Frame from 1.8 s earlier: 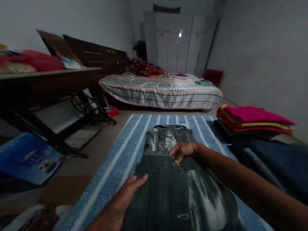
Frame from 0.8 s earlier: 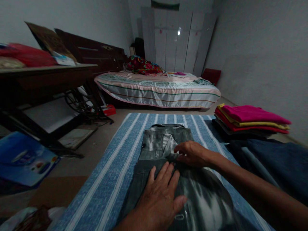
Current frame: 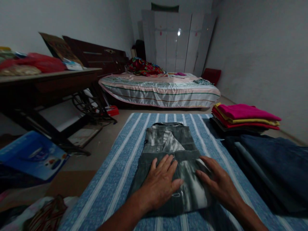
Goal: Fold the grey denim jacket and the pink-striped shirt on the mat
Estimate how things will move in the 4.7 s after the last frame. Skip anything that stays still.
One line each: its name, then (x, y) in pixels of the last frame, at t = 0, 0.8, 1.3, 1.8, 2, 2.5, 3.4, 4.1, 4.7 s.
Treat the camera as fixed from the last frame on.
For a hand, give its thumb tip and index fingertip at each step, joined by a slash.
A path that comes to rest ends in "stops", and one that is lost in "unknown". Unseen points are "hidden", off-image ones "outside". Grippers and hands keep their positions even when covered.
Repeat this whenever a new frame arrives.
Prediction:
right hand: (200, 172)/(199, 159) (200, 173)/(197, 164) (201, 173)/(197, 165) (200, 173)/(197, 166) (200, 173)/(197, 165) (201, 174)/(198, 165) (185, 204)/(183, 181) (187, 204)/(184, 182) (187, 204)/(185, 182)

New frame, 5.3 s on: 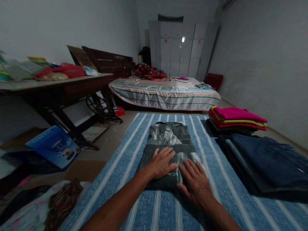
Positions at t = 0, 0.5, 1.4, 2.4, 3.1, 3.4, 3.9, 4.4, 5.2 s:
grey tie-dye denim jacket: (171, 155) (171, 155) (171, 155) (169, 130) (168, 129) (168, 130) (168, 130) (167, 130) (170, 131)
left hand: (177, 165)/(176, 153) (178, 165)/(176, 153) (176, 165)/(175, 153) (146, 121)/(155, 128) (154, 124)/(154, 123) (155, 125)/(155, 124) (155, 125)/(155, 125) (155, 124)/(150, 124) unknown
right hand: (180, 183)/(179, 167) (181, 183)/(180, 166) (190, 181)/(180, 167) (179, 114)/(178, 114) (182, 121)/(184, 117) (181, 124)/(182, 121) (181, 123)/(182, 121) (181, 123)/(185, 123) (191, 134)/(192, 125)

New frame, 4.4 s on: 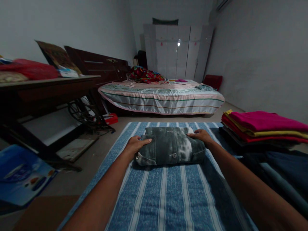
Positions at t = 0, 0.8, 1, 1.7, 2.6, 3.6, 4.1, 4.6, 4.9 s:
grey tie-dye denim jacket: (170, 146) (176, 157) outside outside outside outside outside outside outside
right hand: (188, 135)/(193, 134) (216, 166)/(213, 146) outside outside outside outside outside unknown

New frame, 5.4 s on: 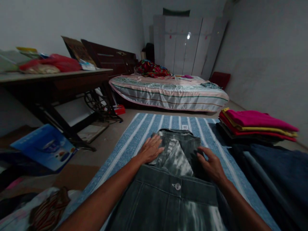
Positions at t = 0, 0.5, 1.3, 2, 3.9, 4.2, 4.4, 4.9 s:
grey tie-dye denim jacket: (172, 183) (172, 175) (172, 170) (173, 179) hidden (175, 195) (173, 209) (168, 203)
left hand: (162, 148)/(162, 141) (170, 144)/(167, 142) (178, 144)/(177, 149) (164, 150)/(164, 151) unknown
right hand: (197, 155)/(196, 150) (183, 154)/(181, 145) (183, 151)/(178, 145) (192, 153)/(189, 149) unknown

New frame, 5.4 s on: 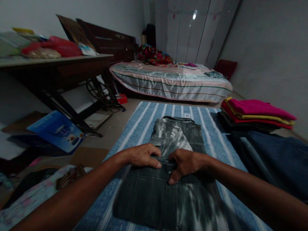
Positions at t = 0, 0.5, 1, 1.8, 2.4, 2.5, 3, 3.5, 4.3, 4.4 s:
grey tie-dye denim jacket: (172, 176) (172, 165) (175, 137) (173, 143) stops
left hand: (162, 169)/(158, 168) (173, 155)/(178, 161) (154, 132)/(158, 142) (154, 136)/(154, 141) (183, 134)/(177, 125) (183, 136)/(177, 126) (181, 137)/(177, 126) (181, 136)/(178, 125) (176, 123)/(171, 118) (173, 124)/(167, 117)
right hand: (172, 188)/(172, 172) (173, 215)/(183, 211) (174, 111)/(179, 108) (173, 119)/(178, 118) (173, 117)/(177, 118) (172, 117)/(177, 118) (178, 116)/(185, 117) (176, 141)/(180, 130) (181, 129)/(186, 122) (181, 129)/(186, 123)

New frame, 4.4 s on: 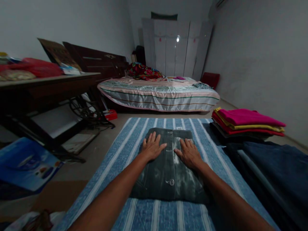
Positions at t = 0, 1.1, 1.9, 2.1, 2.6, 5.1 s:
grey tie-dye denim jacket: (170, 164) (171, 165) outside outside outside outside
left hand: (166, 143)/(160, 135) (157, 135)/(154, 136) outside outside outside outside
right hand: (175, 148)/(180, 140) (186, 137)/(192, 137) unknown

